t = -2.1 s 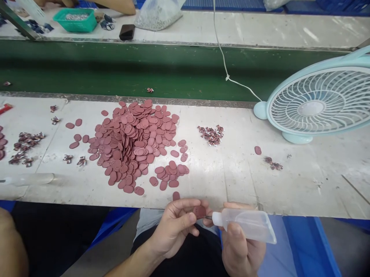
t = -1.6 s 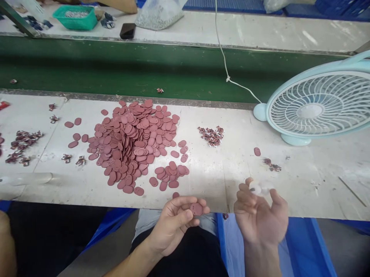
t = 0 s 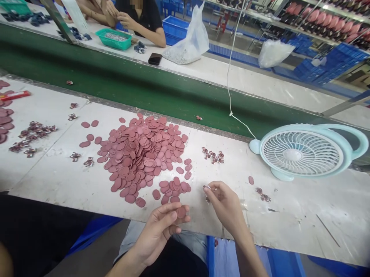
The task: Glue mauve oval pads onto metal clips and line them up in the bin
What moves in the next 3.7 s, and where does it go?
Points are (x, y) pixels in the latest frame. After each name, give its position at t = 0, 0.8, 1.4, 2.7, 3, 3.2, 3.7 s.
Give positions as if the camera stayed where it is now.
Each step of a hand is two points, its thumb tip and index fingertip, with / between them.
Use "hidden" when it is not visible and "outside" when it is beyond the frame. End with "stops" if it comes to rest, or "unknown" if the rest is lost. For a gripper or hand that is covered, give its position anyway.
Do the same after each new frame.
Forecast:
mauve oval pad: (181, 212) (195, 227) (200, 233) hidden hidden (271, 272) (220, 259)
mauve and silver metal clip: hidden (211, 230) (204, 232) hidden hidden (275, 275) (221, 262)
mauve and silver metal clip: (199, 118) (199, 118) (199, 118) (199, 118) (197, 147) (195, 163) (193, 194)
left hand: (178, 212)/(182, 206) (194, 230)/(196, 219) (198, 239)/(196, 237) (253, 139)/(251, 135) (269, 131)/(263, 128) (265, 134)/(256, 134) (218, 208)/(210, 197)
right hand: (207, 189)/(207, 190) (211, 233)/(212, 217) (205, 236)/(201, 228) unknown

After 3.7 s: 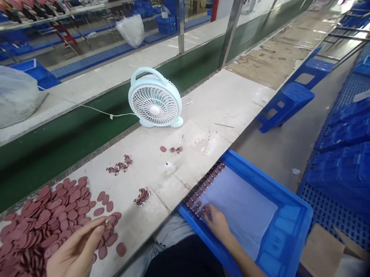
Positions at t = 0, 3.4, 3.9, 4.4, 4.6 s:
left hand: (104, 224)/(102, 219) outside (41, 188)/(42, 180) (88, 208)/(98, 200) (100, 202)/(107, 199)

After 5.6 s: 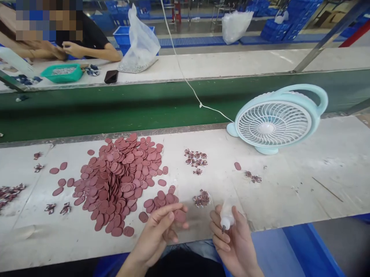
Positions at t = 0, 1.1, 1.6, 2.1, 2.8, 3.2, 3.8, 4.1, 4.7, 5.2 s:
translucent glue bottle: (227, 212) (220, 238) (233, 241) (236, 212) (239, 190) stops
mauve oval pad: (180, 216) (184, 229) (185, 227) (185, 226) (172, 221) (173, 222) (184, 231) stops
mauve and silver metal clip: hidden hidden hidden hidden hidden (196, 209) (189, 230) (186, 226) stops
left hand: (174, 213)/(181, 207) (180, 233)/(184, 220) (181, 231)/(186, 219) (181, 231)/(185, 218) (168, 223)/(172, 213) (171, 225)/(174, 214) (183, 239)/(181, 229) (182, 234)/(179, 235) (181, 233)/(179, 236) (183, 235)/(181, 239)
right hand: (234, 207)/(220, 211) (199, 236)/(201, 218) (212, 238)/(208, 220) unknown

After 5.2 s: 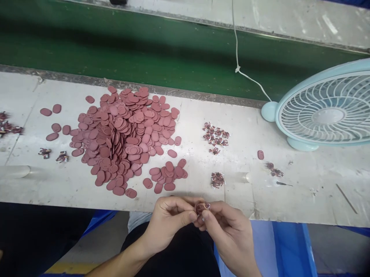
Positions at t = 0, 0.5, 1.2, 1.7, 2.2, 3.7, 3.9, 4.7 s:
translucent glue bottle: (258, 179) (258, 179) (258, 179) (258, 179) (258, 179) (258, 179) (258, 179) (266, 234)
mauve oval pad: (199, 209) (214, 210) (232, 224) hidden hidden hidden hidden hidden
mauve and silver metal clip: (203, 207) (218, 208) (233, 223) hidden hidden hidden hidden hidden
mauve oval pad: hidden hidden hidden (195, 177) (183, 182) (187, 187) (184, 189) (208, 212)
left hand: (197, 214)/(196, 219) (194, 205)/(197, 200) (195, 162)/(194, 159) (193, 175)/(195, 166) (184, 182)/(180, 170) (186, 189)/(184, 177) (178, 187)/(180, 179) (205, 211)/(210, 199)
right hand: (202, 211)/(199, 216) (222, 211)/(216, 210) (233, 224)/(230, 222) (225, 217)/(226, 215) (220, 223)/(222, 223) (217, 223)/(218, 225) (234, 229)/(232, 239) (256, 233)/(249, 213)

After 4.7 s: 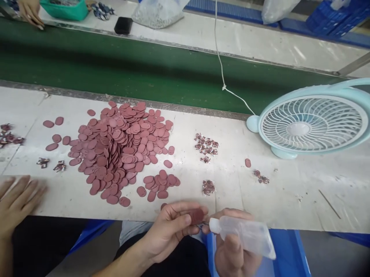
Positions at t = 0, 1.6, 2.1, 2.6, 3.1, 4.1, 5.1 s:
translucent glue bottle: (244, 234) hidden (255, 195) (249, 189) stops
mauve oval pad: (195, 216) (193, 214) (190, 214) (182, 210) (184, 210) (190, 214) (239, 231)
mauve and silver metal clip: hidden hidden hidden (207, 183) (203, 208) (194, 213) (241, 231)
left hand: (193, 216)/(198, 205) (188, 217)/(194, 204) (183, 216)/(190, 204) (176, 211)/(183, 201) (178, 215)/(183, 201) (187, 220)/(185, 220) (171, 169)/(173, 166)

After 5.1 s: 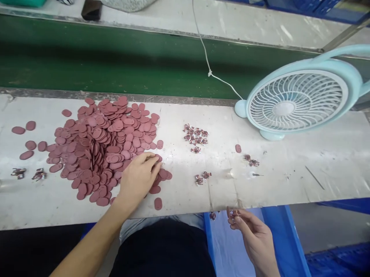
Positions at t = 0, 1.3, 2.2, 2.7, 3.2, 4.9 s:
mauve oval pad: (233, 214) (251, 183) stops
mauve and silver metal clip: (235, 213) (251, 182) stops
left hand: (159, 164)/(162, 160) (170, 173)/(171, 165) stops
right hand: (235, 217)/(234, 212) (254, 210)/(250, 207) (211, 208)/(211, 210) (230, 223)/(229, 226) (210, 219)/(210, 219) (230, 229)/(234, 230)

